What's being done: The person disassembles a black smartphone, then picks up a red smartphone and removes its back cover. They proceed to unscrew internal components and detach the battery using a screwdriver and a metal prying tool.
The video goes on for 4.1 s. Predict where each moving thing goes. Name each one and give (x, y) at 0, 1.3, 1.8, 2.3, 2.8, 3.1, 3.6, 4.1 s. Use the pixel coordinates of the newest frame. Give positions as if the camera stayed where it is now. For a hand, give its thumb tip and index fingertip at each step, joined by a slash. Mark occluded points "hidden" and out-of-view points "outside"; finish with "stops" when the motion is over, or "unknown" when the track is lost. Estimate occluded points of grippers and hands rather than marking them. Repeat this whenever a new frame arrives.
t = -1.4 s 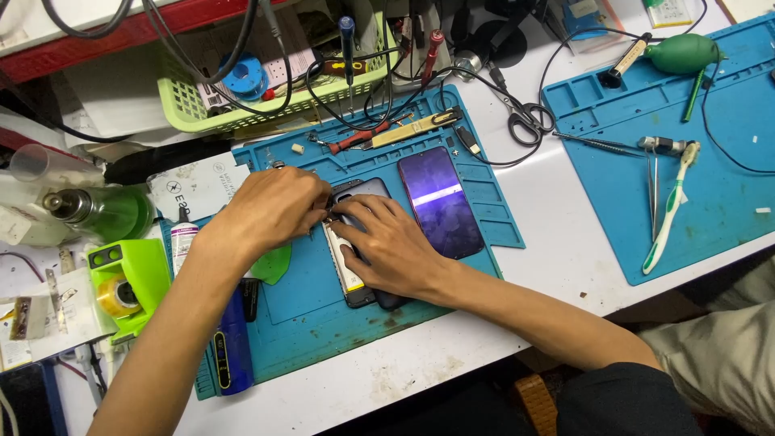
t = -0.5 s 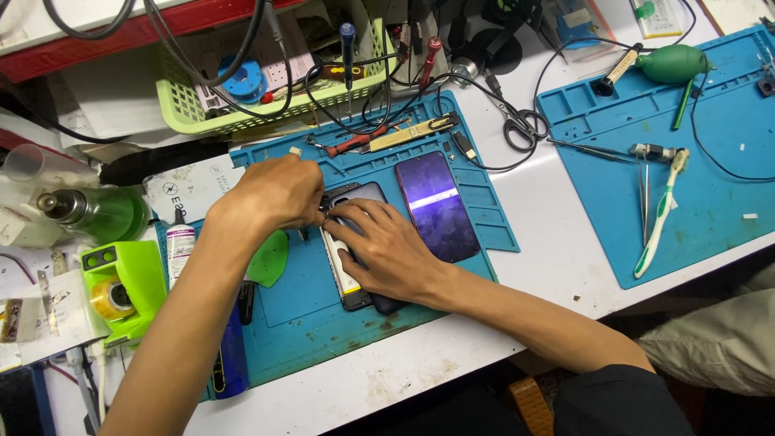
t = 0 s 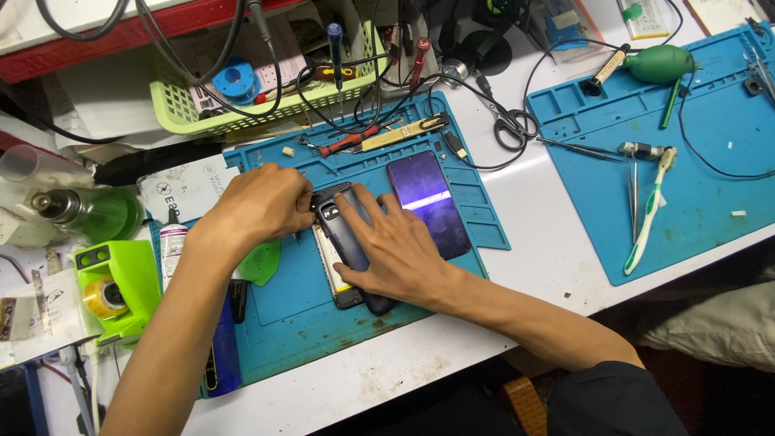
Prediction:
black smartphone: (338, 262) (349, 247) (345, 246) (344, 246) (346, 261) (348, 260) (348, 264) (361, 271)
left hand: (310, 225)/(294, 218) (309, 206)/(311, 187) (310, 204)/(309, 190) (311, 193)/(306, 194) (310, 216)/(309, 202) (310, 219)/(321, 223) (303, 198)/(315, 224) (309, 229)/(335, 207)
right hand: (341, 267)/(339, 198) (317, 255)/(340, 187) (351, 321)/(350, 205) (356, 322)/(348, 200) (356, 205)/(341, 201) (361, 203)/(347, 205) (366, 197)/(348, 210) (357, 211)/(335, 236)

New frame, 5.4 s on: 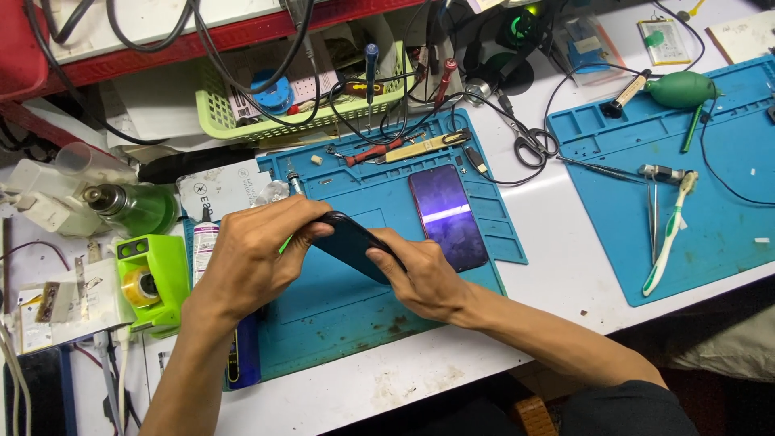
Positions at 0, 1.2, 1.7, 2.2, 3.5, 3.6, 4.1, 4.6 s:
black smartphone: (355, 247) (359, 223) (394, 189) (389, 183) (349, 216) (350, 214) (364, 207) (364, 205)
left hand: (326, 219)/(339, 218) (325, 197)/(329, 203) (353, 220)/(352, 231) (325, 199)/(327, 208) (302, 181)/(317, 191) (302, 188)/(319, 202) (339, 208)/(342, 219) (350, 226)/(337, 209)
right hand: (374, 250)/(359, 244) (383, 220)/(374, 213) (420, 194)/(409, 189) (399, 197)/(403, 183) (355, 244)/(350, 228) (355, 242)/(351, 222) (368, 229)/(365, 192) (377, 217)/(358, 202)

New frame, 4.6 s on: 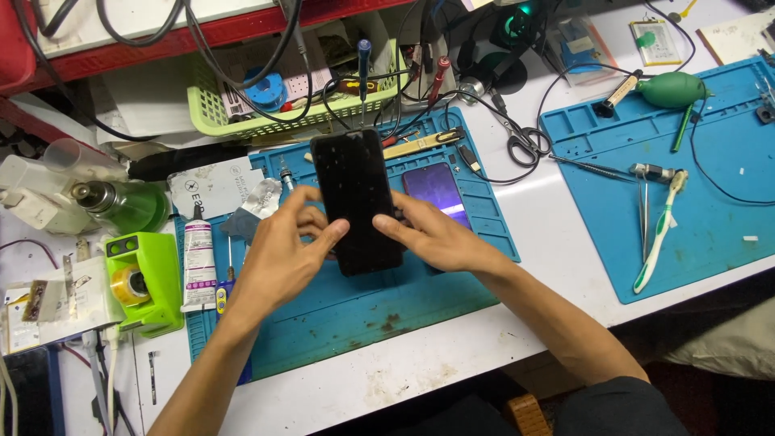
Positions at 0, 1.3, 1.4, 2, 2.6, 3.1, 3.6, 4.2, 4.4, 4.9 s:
black smartphone: (357, 202) (394, 237) (403, 233) (438, 226) (437, 217) stops
red smartphone: (438, 203) (451, 212) (459, 206) (483, 164) (368, 241) (349, 223) (337, 224) (312, 239) (313, 243) (316, 243)
left hand: (343, 223)/(331, 207) (381, 237)/(383, 234) (391, 233)/(392, 232) (432, 216)/(416, 238) (338, 222)/(343, 221) (359, 263)/(345, 246) (344, 261)/(350, 235) (331, 269)/(323, 198) (273, 240)/(266, 233) (256, 249)/(249, 233)
right hand: (371, 215)/(352, 200) (435, 203)/(450, 169) (449, 197)/(456, 169) (495, 141)/(480, 122) (368, 208)/(353, 192) (345, 243)/(335, 214) (346, 257)/(326, 217) (327, 283)/(309, 227) (331, 258)/(319, 209) (335, 241)/(324, 232)

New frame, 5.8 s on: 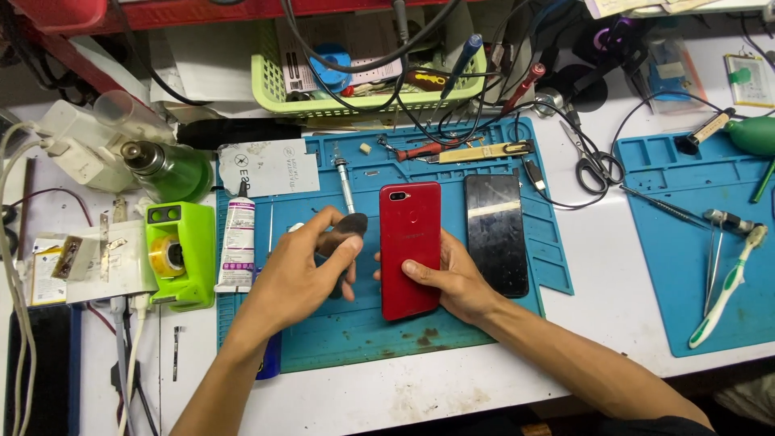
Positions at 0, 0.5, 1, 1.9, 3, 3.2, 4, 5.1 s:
flat metal prying tool: (343, 236) (369, 292) (361, 295) (365, 305) (363, 320) (361, 327) (367, 337) (371, 338)
left hand: (354, 240)/(359, 250) (380, 260)/(376, 272) (372, 254)/(375, 267) (377, 268)/(372, 267) (385, 277)/(386, 294) (383, 282)/(382, 305) (395, 292)/(378, 315) (401, 301)/(398, 316)
right hand: (398, 267)/(393, 239) (412, 262)/(403, 226) (411, 263)/(405, 225) (405, 265)/(402, 226) (397, 270)/(398, 241) (396, 270)/(396, 244) (416, 260)/(410, 221) (417, 264)/(406, 217)

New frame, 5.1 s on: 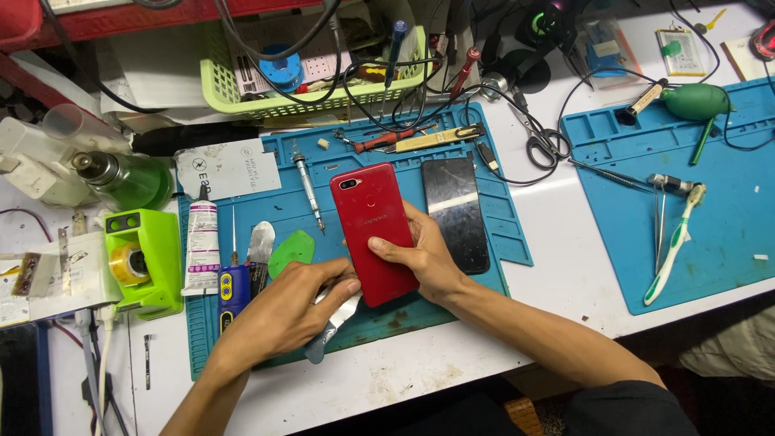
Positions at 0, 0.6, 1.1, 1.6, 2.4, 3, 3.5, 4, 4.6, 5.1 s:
red smartphone: (375, 235) (389, 223) (372, 239) (379, 232) (383, 223) (379, 230) (388, 226) (399, 218) (415, 205) (419, 207)
flat metal prying tool: (334, 321) (349, 308) (335, 326) (341, 324) (340, 307) (341, 308) (345, 305) (353, 300) (364, 286) (368, 292)
left hand: (361, 282)/(362, 299) (363, 267)/(355, 291) (363, 289)/(374, 299) (366, 282)/(352, 308) (360, 271)/(352, 294) (367, 279)/(365, 297) (366, 272)/(365, 295) (366, 266)/(369, 285) (363, 252)/(369, 267) (368, 259)/(362, 284)
right hand: (371, 244)/(363, 204) (380, 227)/(377, 196) (369, 249)/(358, 209) (376, 241)/(367, 206) (376, 227)/(370, 195) (377, 240)/(369, 205) (373, 227)/(375, 209) (381, 213)/(384, 201) (407, 208)/(412, 178) (408, 210)/(413, 179)

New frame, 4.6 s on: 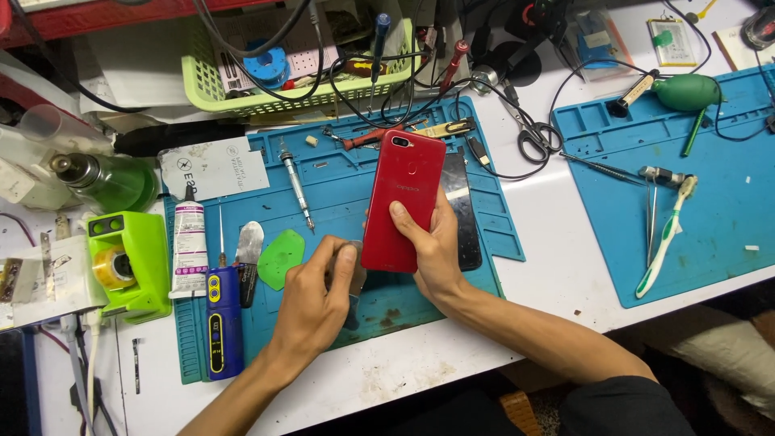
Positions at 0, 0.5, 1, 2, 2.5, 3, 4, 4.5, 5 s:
red smartphone: (403, 202) (407, 204) (413, 205) (350, 333) (365, 316) (373, 320) (379, 326) (377, 325) (387, 277)
flat metal prying tool: (354, 285) (358, 291) (361, 291) (331, 285) (313, 282) hidden hidden (265, 242) (257, 238)
left hand: (352, 251)/(359, 265) (358, 258)/(352, 283) (356, 254)/(350, 282) (294, 308)/(293, 307) (301, 283)/(297, 285) (294, 284)/(308, 291) (294, 296)/(310, 304) (265, 244)/(270, 226) (377, 295)/(356, 229)
right hand: (395, 205)/(401, 174) (396, 207)/(402, 175) (412, 207)/(421, 172) (391, 239)/(304, 288) (347, 295)/(315, 307) (343, 296)/(311, 312) (346, 300)/(319, 316) (351, 306)/(307, 314) (382, 248)/(335, 233)

